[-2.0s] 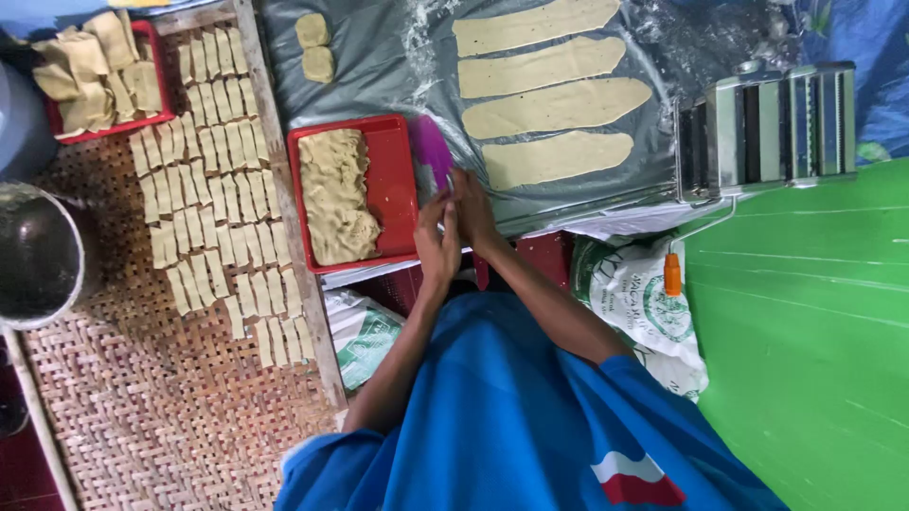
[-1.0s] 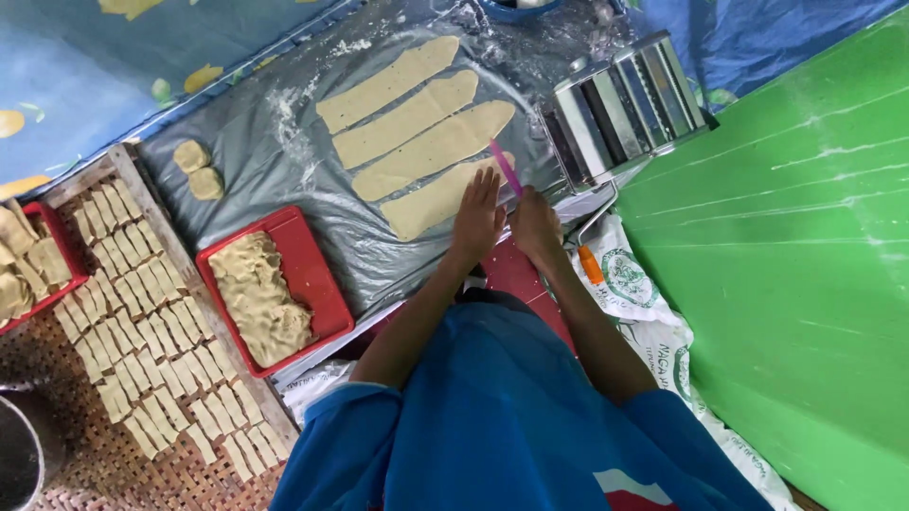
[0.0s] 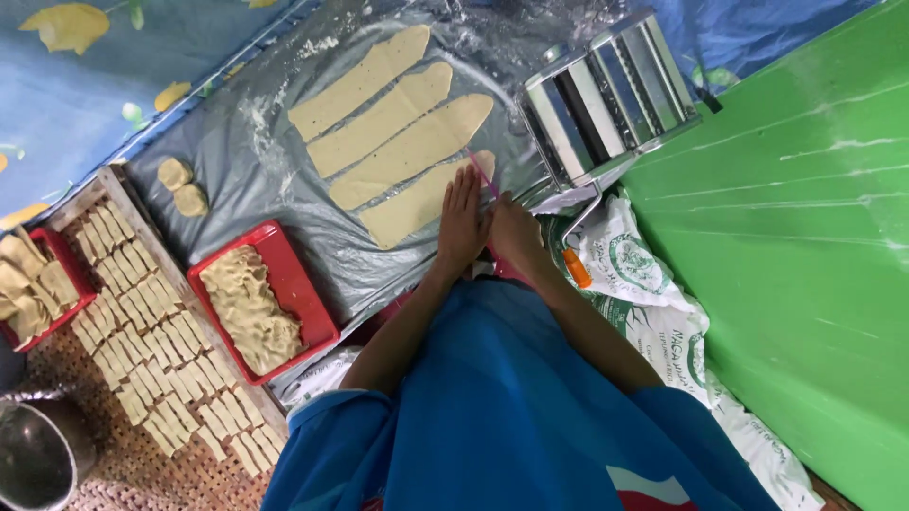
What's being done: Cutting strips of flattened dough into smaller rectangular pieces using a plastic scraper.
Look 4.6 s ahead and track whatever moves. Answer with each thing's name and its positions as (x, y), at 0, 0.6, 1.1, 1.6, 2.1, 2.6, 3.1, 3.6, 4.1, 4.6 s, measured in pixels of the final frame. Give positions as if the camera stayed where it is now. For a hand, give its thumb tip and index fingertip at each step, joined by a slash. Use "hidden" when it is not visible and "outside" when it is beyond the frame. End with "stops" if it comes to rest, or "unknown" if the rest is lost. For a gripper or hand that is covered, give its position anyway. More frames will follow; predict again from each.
pink plastic scraper: (483, 176) (511, 182) (512, 232) (434, 227) (403, 246) (400, 247) (375, 260) (365, 268) (391, 200) (401, 182)
rounded dough offcut: (486, 163) (492, 173) (467, 172) (293, 297) hidden hidden hidden hidden hidden hidden
left hand: (493, 210)/(480, 175) (496, 191)/(485, 166) (468, 177)/(473, 169) (307, 284)/(301, 287) (320, 275)/(307, 267) (312, 287)/(301, 265) (292, 358)/(273, 354) (290, 357)/(277, 355) (382, 251)/(380, 248) (392, 197)/(377, 179)
right hand: (499, 214)/(506, 199) (518, 218)/(513, 226) (521, 276)/(511, 263) (449, 260)/(454, 272) (422, 274)/(430, 281) (421, 274)/(428, 280) (396, 282)/(407, 287) (388, 289)/(397, 293) (406, 231)/(413, 237) (416, 208)/(424, 211)

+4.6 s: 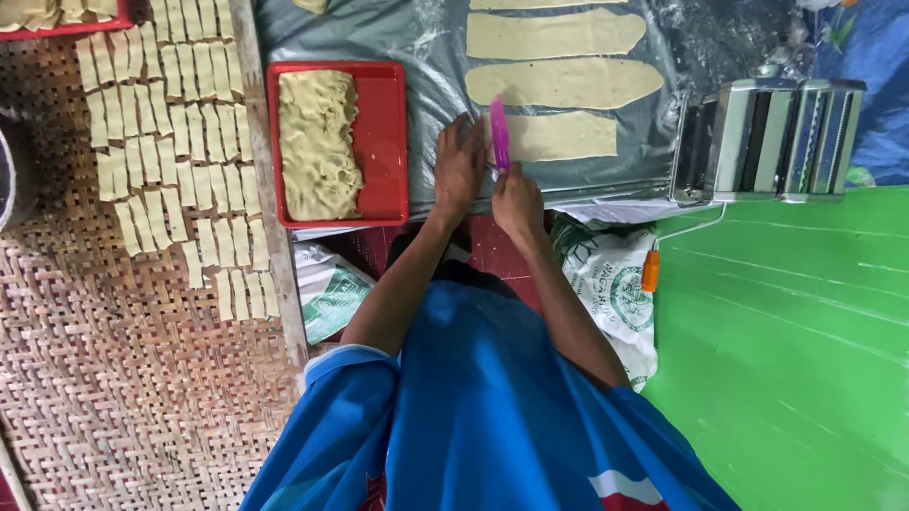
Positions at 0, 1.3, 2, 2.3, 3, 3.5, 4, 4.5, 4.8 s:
pink plastic scraper: (500, 136) (492, 176) (524, 220) (545, 210) (519, 191) (511, 194) (504, 197) (516, 178) (517, 161)
thin dough offcut: hidden hidden (484, 145) (483, 144) (466, 156) (333, 191) hidden hidden hidden
left hand: (485, 147)/(482, 122) (482, 147)/(482, 127) (482, 149)/(481, 128) (481, 151)/(477, 142) (469, 159)/(462, 153) (354, 189)/(344, 189) (348, 196)/(342, 171) (352, 188)/(353, 179) (353, 192)/(354, 183)
right hand: (505, 170)/(504, 175) (492, 214)/(495, 215) (521, 276)/(524, 272) (543, 249)/(537, 262) (524, 225)/(521, 236) (518, 229)/(519, 240) (510, 233)/(513, 242) (518, 215)/(517, 224) (508, 198)/(513, 206)

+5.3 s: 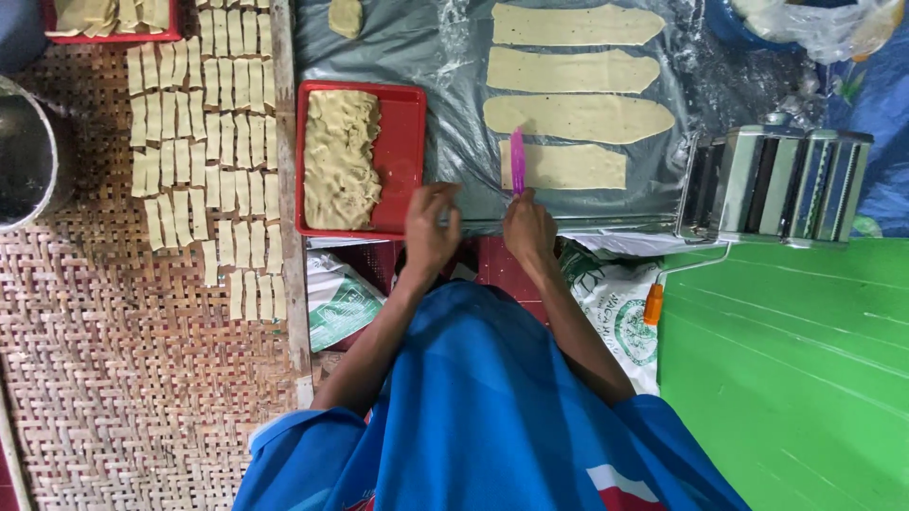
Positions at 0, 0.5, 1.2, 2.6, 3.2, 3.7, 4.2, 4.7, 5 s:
pink plastic scraper: (517, 162) (518, 156) (514, 163) (525, 161) (522, 161) (525, 211) (536, 167) stops
left hand: (452, 208)/(462, 189) (510, 176)/(513, 150) (511, 178)/(511, 149) (518, 189)/(518, 152) (518, 192)/(517, 155) (517, 189)/(517, 154) (526, 214)/(530, 169) stops
right hand: (514, 200)/(519, 203) (505, 198)/(513, 196) (506, 201)/(512, 205) (519, 198)/(524, 202) (509, 202)/(518, 201) (519, 249)/(520, 253) (534, 202)/(535, 211) stops

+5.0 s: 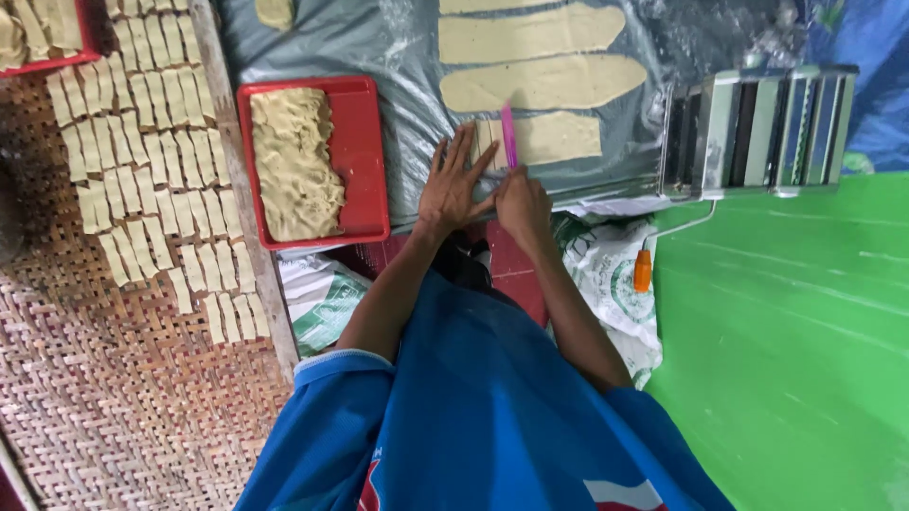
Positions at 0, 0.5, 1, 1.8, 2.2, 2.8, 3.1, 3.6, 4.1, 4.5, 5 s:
pink plastic scraper: (508, 139) (516, 192) (527, 139) (522, 147) (522, 158) (521, 157) (522, 141) (529, 184) (528, 139) stops
left hand: (502, 197)/(499, 143) (504, 193)/(497, 140) (508, 194)/(505, 144) (518, 198)/(514, 148) (517, 198)/(515, 147) (518, 197)/(514, 146) (517, 196)/(513, 144) (522, 196)/(523, 150) stops
right hand: (507, 178)/(511, 180) (517, 228)/(514, 237) (528, 173)/(530, 181) (524, 185)/(526, 193) (521, 197)/(523, 200) (519, 194)/(522, 200) (522, 181)/(524, 188) (530, 216)/(530, 230) (531, 172)/(531, 186) stops

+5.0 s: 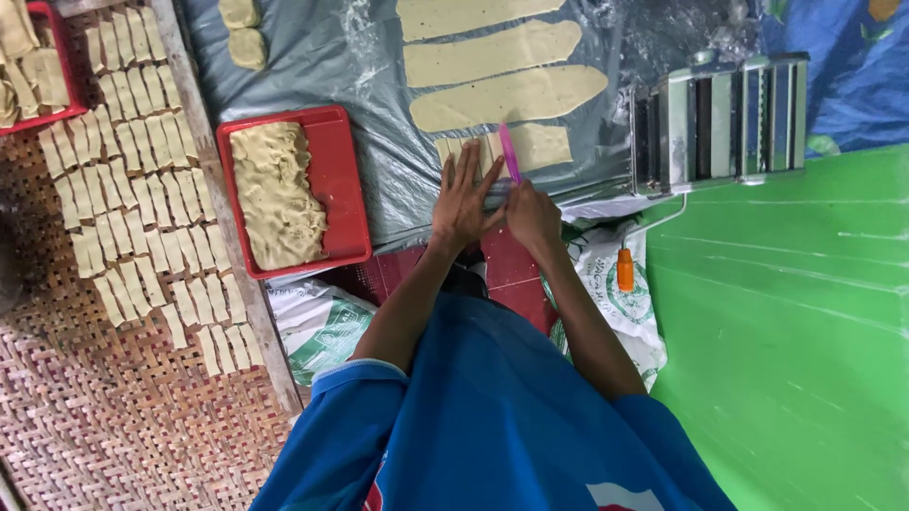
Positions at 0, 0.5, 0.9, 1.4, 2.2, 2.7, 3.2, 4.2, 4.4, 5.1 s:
pink plastic scraper: (508, 153) (509, 161) (514, 182) (507, 156) (512, 150) (510, 150) (515, 165) (538, 160) (531, 144) (527, 143)
right hand: (513, 185)/(516, 199) (511, 195)/(516, 205) (514, 217)/(520, 224) (500, 196)/(508, 203) (513, 181)/(521, 191) (509, 182)/(518, 192) (516, 200)/(524, 209) (536, 192)/(541, 204) (535, 175)/(538, 187) (528, 174)/(533, 188)

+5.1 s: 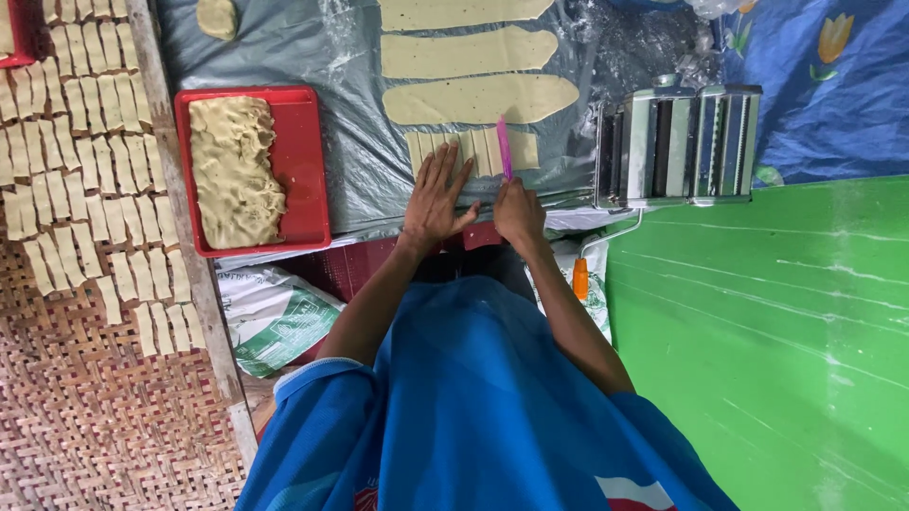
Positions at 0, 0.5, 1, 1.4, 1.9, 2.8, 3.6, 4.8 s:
pink plastic scraper: (504, 149) (491, 153) (497, 183) (512, 172) (497, 150) (498, 166) (508, 151) (509, 151)
right hand: (504, 179)/(506, 194) (490, 189)/(496, 195) (497, 211)/(503, 227) (508, 203)/(511, 216) (497, 178)/(503, 192) (497, 196)/(503, 210) (506, 179)/(513, 191) (510, 178)/(513, 189)

